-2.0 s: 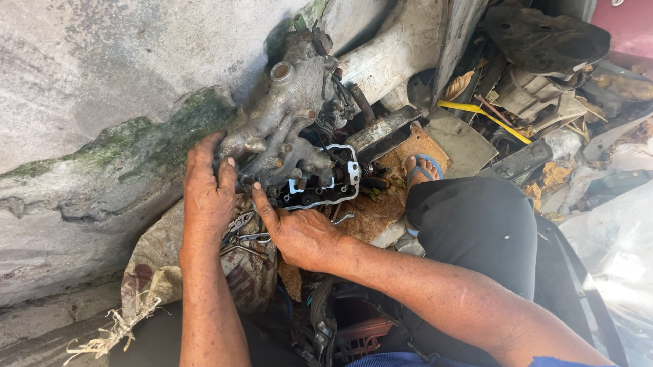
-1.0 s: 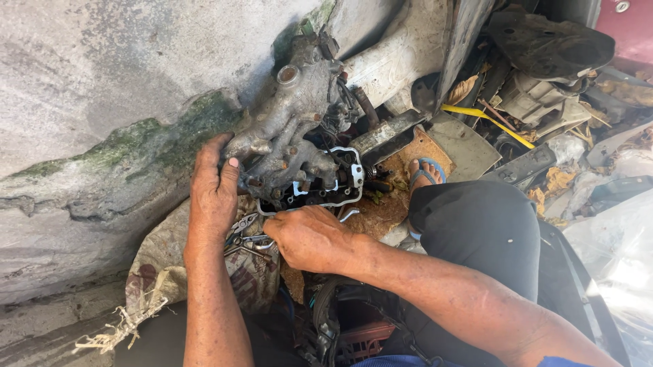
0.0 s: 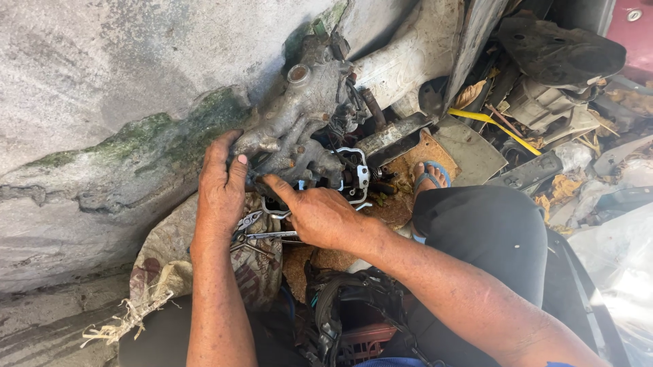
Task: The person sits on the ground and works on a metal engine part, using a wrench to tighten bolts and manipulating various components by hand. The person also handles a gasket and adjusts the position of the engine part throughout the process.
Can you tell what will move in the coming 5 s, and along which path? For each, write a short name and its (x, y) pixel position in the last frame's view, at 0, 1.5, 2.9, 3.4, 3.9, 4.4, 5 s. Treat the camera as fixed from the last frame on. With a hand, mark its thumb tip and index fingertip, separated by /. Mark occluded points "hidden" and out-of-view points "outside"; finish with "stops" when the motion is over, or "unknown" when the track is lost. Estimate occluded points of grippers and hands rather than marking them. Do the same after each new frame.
grey metal intake manifold: (298, 120) (298, 119) (299, 129) (307, 124) (313, 124) (352, 174) (345, 189)
silver ring wrench: (359, 207) (283, 186) (386, 97) (362, 60) (396, 120) (429, 177) (419, 185)
left hand: (237, 155)/(238, 130) (239, 158)/(240, 132) (257, 178)/(240, 162) (259, 172)/(245, 156) (249, 177)/(238, 155) (249, 159)/(253, 154) (255, 141)/(253, 134)
right hand: (291, 214)/(271, 170) (278, 194)/(273, 179) (365, 74)/(356, 64) (336, 51)/(337, 53) (353, 56)/(353, 59) (420, 124)/(415, 126) (403, 164)/(398, 165)

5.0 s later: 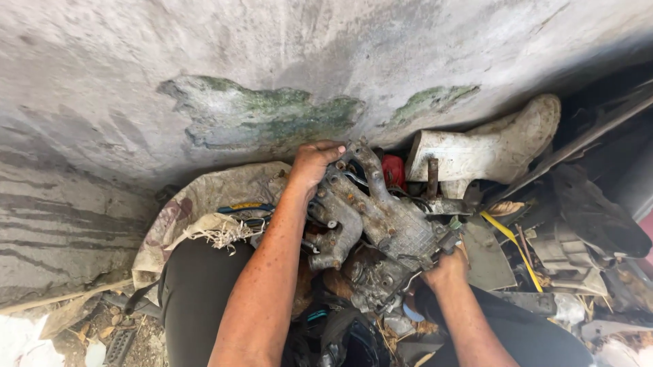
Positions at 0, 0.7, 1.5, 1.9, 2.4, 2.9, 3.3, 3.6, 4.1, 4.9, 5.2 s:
grey metal intake manifold: (388, 229) (379, 231) (379, 227) (365, 233) (382, 231) (381, 224) stops
silver ring wrench: (450, 261) (437, 264) (431, 258) (429, 262) (426, 268) (416, 277) (418, 272) (417, 271) (423, 269) stops
left hand: (346, 149)/(345, 143) (341, 146)/(309, 162) (324, 159)/(326, 158) (297, 251)/(296, 263) (339, 258)/(327, 240) (327, 209)/(332, 211) (337, 211)/(329, 210) (327, 206)/(324, 197) (325, 201)/(322, 188) (327, 201)/(322, 178) (329, 202)/(326, 179)
right hand: (442, 235)/(435, 233) (450, 241)/(443, 244) (441, 228)/(429, 228) (426, 228)/(418, 233) (447, 250)/(435, 247) (438, 258)/(431, 260) (435, 248)/(425, 245) (429, 249)/(420, 247) (415, 255)/(421, 258) (421, 273)/(438, 268) (422, 259)/(431, 259)

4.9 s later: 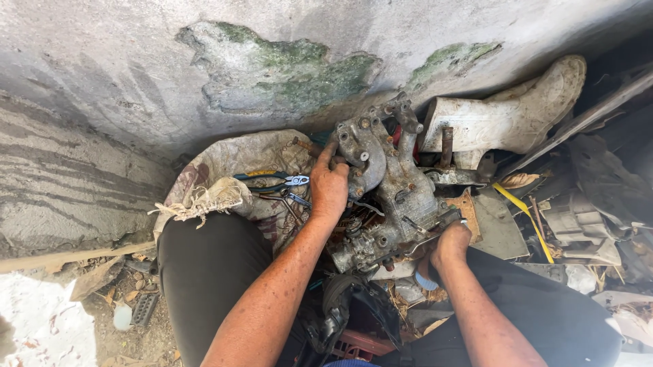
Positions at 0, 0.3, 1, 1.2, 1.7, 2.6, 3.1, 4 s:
silver ring wrench: (434, 239) (434, 240) (430, 243) (427, 243) (427, 241) (432, 239) (434, 240) (485, 191)
left hand: (342, 166)/(337, 143) (345, 167)/(341, 144) (342, 168)/(341, 145) (340, 169)/(340, 144) (342, 169)/(341, 146) (341, 167)/(341, 144) (343, 168)/(342, 146) (339, 162)/(345, 156)
right hand: (433, 244)/(450, 238) (435, 230)/(443, 230) (441, 228)/(443, 228) (442, 228)/(443, 228) (443, 228)/(442, 228) (444, 227)/(440, 227) (448, 227)/(441, 225) (496, 178)/(493, 168)

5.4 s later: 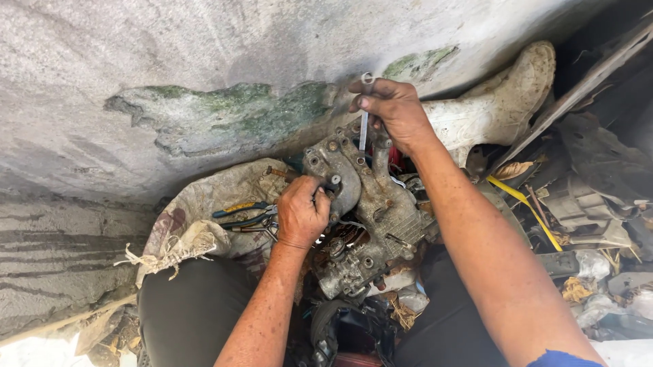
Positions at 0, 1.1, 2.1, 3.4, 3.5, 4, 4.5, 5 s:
grey metal intake manifold: (373, 207) (371, 208) (370, 215) (367, 214) (366, 213) (365, 215) stops
silver ring wrench: (364, 120) (352, 137) (344, 160) (344, 157) (344, 155) (342, 156) (343, 154) (349, 162)
left hand: (319, 189)/(325, 186) (307, 188)/(320, 177) (310, 191)/(323, 180) (339, 201)/(324, 193) (339, 201)/(326, 192) (339, 200)/(328, 195) (342, 199)/(330, 192) (331, 184)/(327, 195)
right hand: (357, 102)/(353, 88) (344, 133)/(341, 126) (340, 144)/(340, 141) (434, 73)/(418, 76) (421, 81)/(411, 78) (379, 86)/(356, 96) (340, 100)/(342, 99) (367, 100)/(359, 109)

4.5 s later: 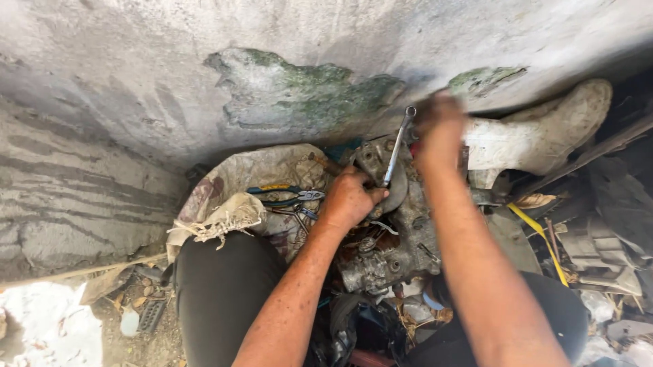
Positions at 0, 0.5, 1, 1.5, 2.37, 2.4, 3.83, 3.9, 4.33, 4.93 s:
silver ring wrench: (397, 149) (404, 158) (409, 170) (418, 172) (414, 159) (415, 161) (398, 159) (406, 157) (398, 158) (404, 159)
left hand: (387, 192)/(375, 184) (384, 175)/(372, 187) (372, 170)/(368, 189) (381, 193)/(376, 188) (388, 192)/(380, 185) (387, 192)/(380, 185) (381, 188)/(373, 185) stops
right hand: (407, 96)/(406, 95) (434, 100)/(424, 107) (454, 130)/(438, 134) (458, 142)/(442, 143) (475, 123)/(462, 125) (490, 121)/(476, 123) (428, 105)/(418, 108) (433, 107)/(423, 108) (425, 104)/(418, 109) (425, 130)/(435, 126)

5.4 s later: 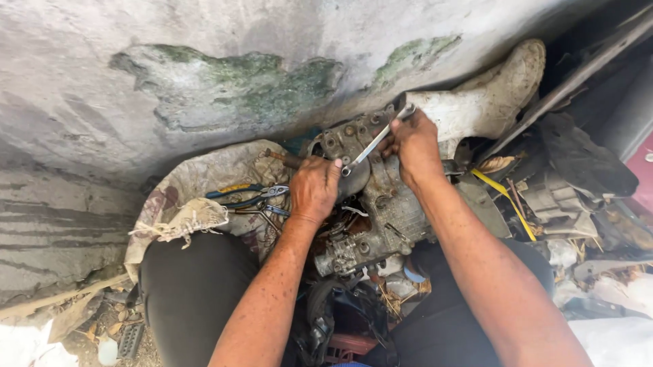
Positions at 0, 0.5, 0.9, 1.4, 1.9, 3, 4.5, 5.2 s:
silver ring wrench: (377, 141) (372, 150) (369, 144) (372, 140) (371, 135) (445, 225) (409, 156) (414, 156)
left hand: (337, 162)/(335, 174) (334, 156)/(334, 175) (349, 167)/(338, 169) (352, 172)/(344, 167) (349, 169)/(340, 169) (329, 152)/(326, 158) (352, 222)/(333, 220) (317, 237)/(305, 238)
right hand: (395, 121)/(397, 115) (390, 131)/(392, 128) (384, 127)/(387, 121) (440, 93)/(436, 92) (388, 100)/(388, 92) (438, 192)/(444, 201) (408, 145)/(405, 155) (412, 138)/(408, 141)

